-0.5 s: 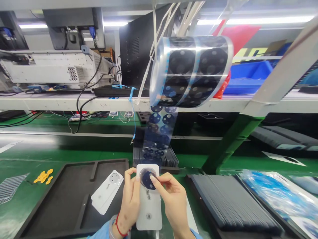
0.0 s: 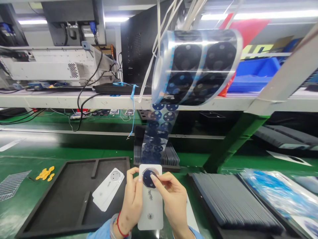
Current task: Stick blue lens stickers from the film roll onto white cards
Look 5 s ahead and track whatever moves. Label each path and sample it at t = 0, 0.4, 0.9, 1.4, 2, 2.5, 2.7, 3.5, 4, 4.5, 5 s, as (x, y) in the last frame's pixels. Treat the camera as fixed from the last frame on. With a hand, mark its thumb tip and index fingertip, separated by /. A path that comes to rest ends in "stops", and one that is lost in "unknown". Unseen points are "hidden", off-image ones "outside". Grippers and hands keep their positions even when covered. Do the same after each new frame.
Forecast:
clear film strip unrolling from sticker roll: (158, 134) (158, 134) (158, 134) (158, 134) (154, 148) (156, 143) (158, 141) (162, 136) stops
white card: (151, 198) (150, 198) (147, 195) (175, 183) (191, 207) stops
white card: (109, 187) (109, 187) (109, 187) (109, 187) (111, 184) (119, 200) (121, 217) (150, 180) (159, 182) (159, 189) (154, 188)
round blue lens sticker: (150, 178) (150, 178) (147, 175) (174, 167) (178, 187) stops
round blue lens sticker: hidden hidden hidden (152, 192) (152, 192) (151, 183) (151, 174) (150, 167) (151, 175) (149, 172) (150, 172)
left hand: (140, 176)/(140, 172) (139, 177)/(143, 173) (145, 177)/(140, 172) (126, 164)/(121, 159) (116, 180)/(108, 169) (128, 166)/(128, 169) (129, 170)/(130, 172) (132, 163)/(129, 159) (137, 164)/(134, 163) (143, 172)/(143, 168) (142, 173)/(143, 168)
right hand: (153, 178)/(156, 183) (153, 177)/(156, 182) (152, 174)/(167, 164) (177, 163)/(175, 164) (157, 190)/(162, 175) (154, 185)/(152, 175) (156, 174)/(151, 170) (154, 171)/(149, 173) (154, 173)/(159, 177) stops

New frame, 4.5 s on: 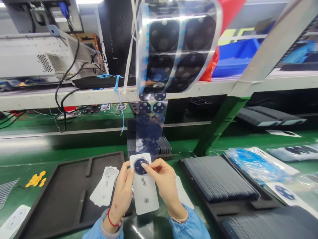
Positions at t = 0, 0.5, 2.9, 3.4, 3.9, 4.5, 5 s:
clear film strip unrolling from sticker roll: (150, 128) (150, 128) (150, 128) (150, 128) (146, 137) (143, 133) (144, 130)
white card: (145, 184) (133, 183) outside (190, 203) (179, 206) stops
white card: (105, 186) (105, 186) hidden (109, 179) (107, 181) (123, 171) (123, 163)
round blue lens sticker: (141, 166) (141, 166) (164, 171) (179, 179) (177, 181) stops
right hand: (144, 166)/(150, 171) (144, 165)/(150, 171) (155, 178)/(157, 164) (174, 181)/(179, 170) (141, 172)/(150, 157) (140, 165)/(138, 156) (145, 169)/(137, 170)

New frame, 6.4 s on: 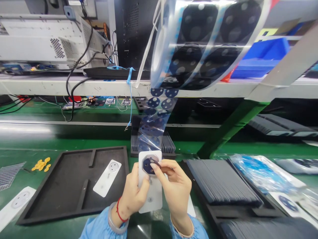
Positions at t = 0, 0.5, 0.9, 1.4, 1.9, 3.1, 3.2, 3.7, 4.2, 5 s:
clear film strip unrolling from sticker roll: (155, 121) (155, 121) (155, 121) (155, 121) (155, 121) (155, 121) (155, 121) (151, 137) (150, 129) (157, 123)
white card: (151, 183) (150, 182) (149, 184) (147, 184) (150, 187) (187, 199) stops
white card: (107, 178) (107, 178) (107, 178) (107, 178) (107, 178) (111, 176) (112, 176) (112, 171) (124, 180) (130, 167)
round blue lens sticker: (151, 165) (151, 165) (150, 165) (146, 163) (149, 167) (174, 174) (176, 175) (176, 175) hidden hidden
round blue lens sticker: hidden hidden hidden hidden hidden hidden hidden (141, 177) (141, 177) (157, 167)
left hand: (146, 174)/(149, 165) (147, 175)/(149, 166) (145, 175)/(148, 168) (143, 166)/(142, 170) (149, 169)/(147, 167) (115, 173)/(110, 165) (116, 175)/(108, 162) (115, 167)/(113, 160) (133, 170)/(142, 160) (133, 154)/(128, 145)
right hand: (154, 167)/(158, 167) (153, 166)/(158, 166) (153, 166)/(157, 166) (149, 167)/(153, 165) (154, 160)/(154, 159) (159, 170)/(163, 157) (149, 175)/(157, 158) (152, 173)/(162, 158) (158, 159)/(161, 152) (158, 166)/(161, 162)

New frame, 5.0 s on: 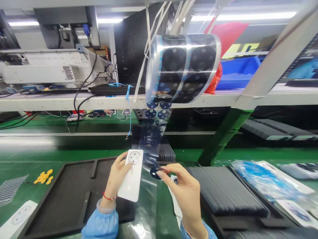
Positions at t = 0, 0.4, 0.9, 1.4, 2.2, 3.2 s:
white card: (131, 175) (150, 183) (146, 189) stops
round blue lens sticker: (156, 173) (149, 169) stops
left hand: (134, 162)/(129, 154) (143, 172)/(141, 164) (141, 173)/(142, 164) stops
right hand: (157, 172)/(160, 168) (150, 170)/(152, 170) (149, 171)/(152, 173) stops

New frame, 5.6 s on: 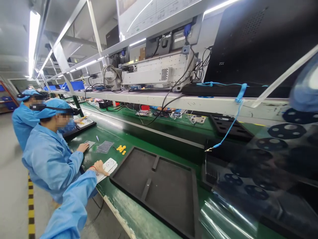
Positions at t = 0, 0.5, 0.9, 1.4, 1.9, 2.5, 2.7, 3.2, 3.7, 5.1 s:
clear film strip unrolling from sticker roll: (263, 163) (263, 163) (263, 163) (254, 164) (258, 168) (277, 162) (286, 158) (274, 157) outside outside
white card: (107, 169) (106, 166) (131, 164) (172, 175) (229, 185) (241, 181) (238, 179) (223, 169) (280, 221) outside
white card: hidden hidden (132, 170) (173, 185) (172, 181) stops
round blue lens sticker: hidden hidden hidden hidden hidden (259, 190) (264, 190) (279, 214) (314, 214) (306, 219)
left hand: (106, 172)/(103, 165) (107, 171)/(102, 166) (134, 169)/(130, 162) (174, 184)/(167, 174) (223, 181)/(230, 186) (234, 186)/(236, 179) (230, 181)/(232, 176) (226, 171)/(209, 164) (265, 213)/(244, 201) (261, 218)/(260, 212)

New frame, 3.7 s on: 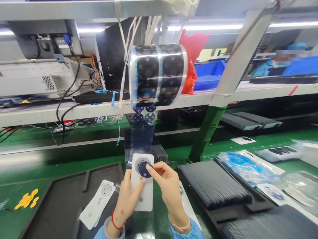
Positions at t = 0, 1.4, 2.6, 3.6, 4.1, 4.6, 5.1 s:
clear film strip unrolling from sticker roll: (142, 134) (142, 134) (142, 134) (142, 134) (139, 144) (134, 142) (137, 140)
white card: (142, 183) (142, 197) (138, 193) (179, 205) (182, 199) stops
white card: (98, 202) (98, 202) (98, 202) (104, 195) (99, 185) (112, 196) (111, 203)
round blue lens sticker: (146, 169) (142, 178) (137, 174) (174, 186) stops
left hand: (143, 178)/(138, 176) (140, 185)/(141, 179) (136, 179)/(137, 178) (109, 196)/(101, 182) (105, 173)/(102, 175) (122, 172)/(126, 175) (121, 173)/(127, 172)
right hand: (148, 168)/(151, 169) (146, 176)/(149, 178) (141, 174)/(170, 154) (169, 181)/(177, 170) (143, 173)/(152, 158) (141, 173)/(144, 161) (133, 174)/(129, 170)

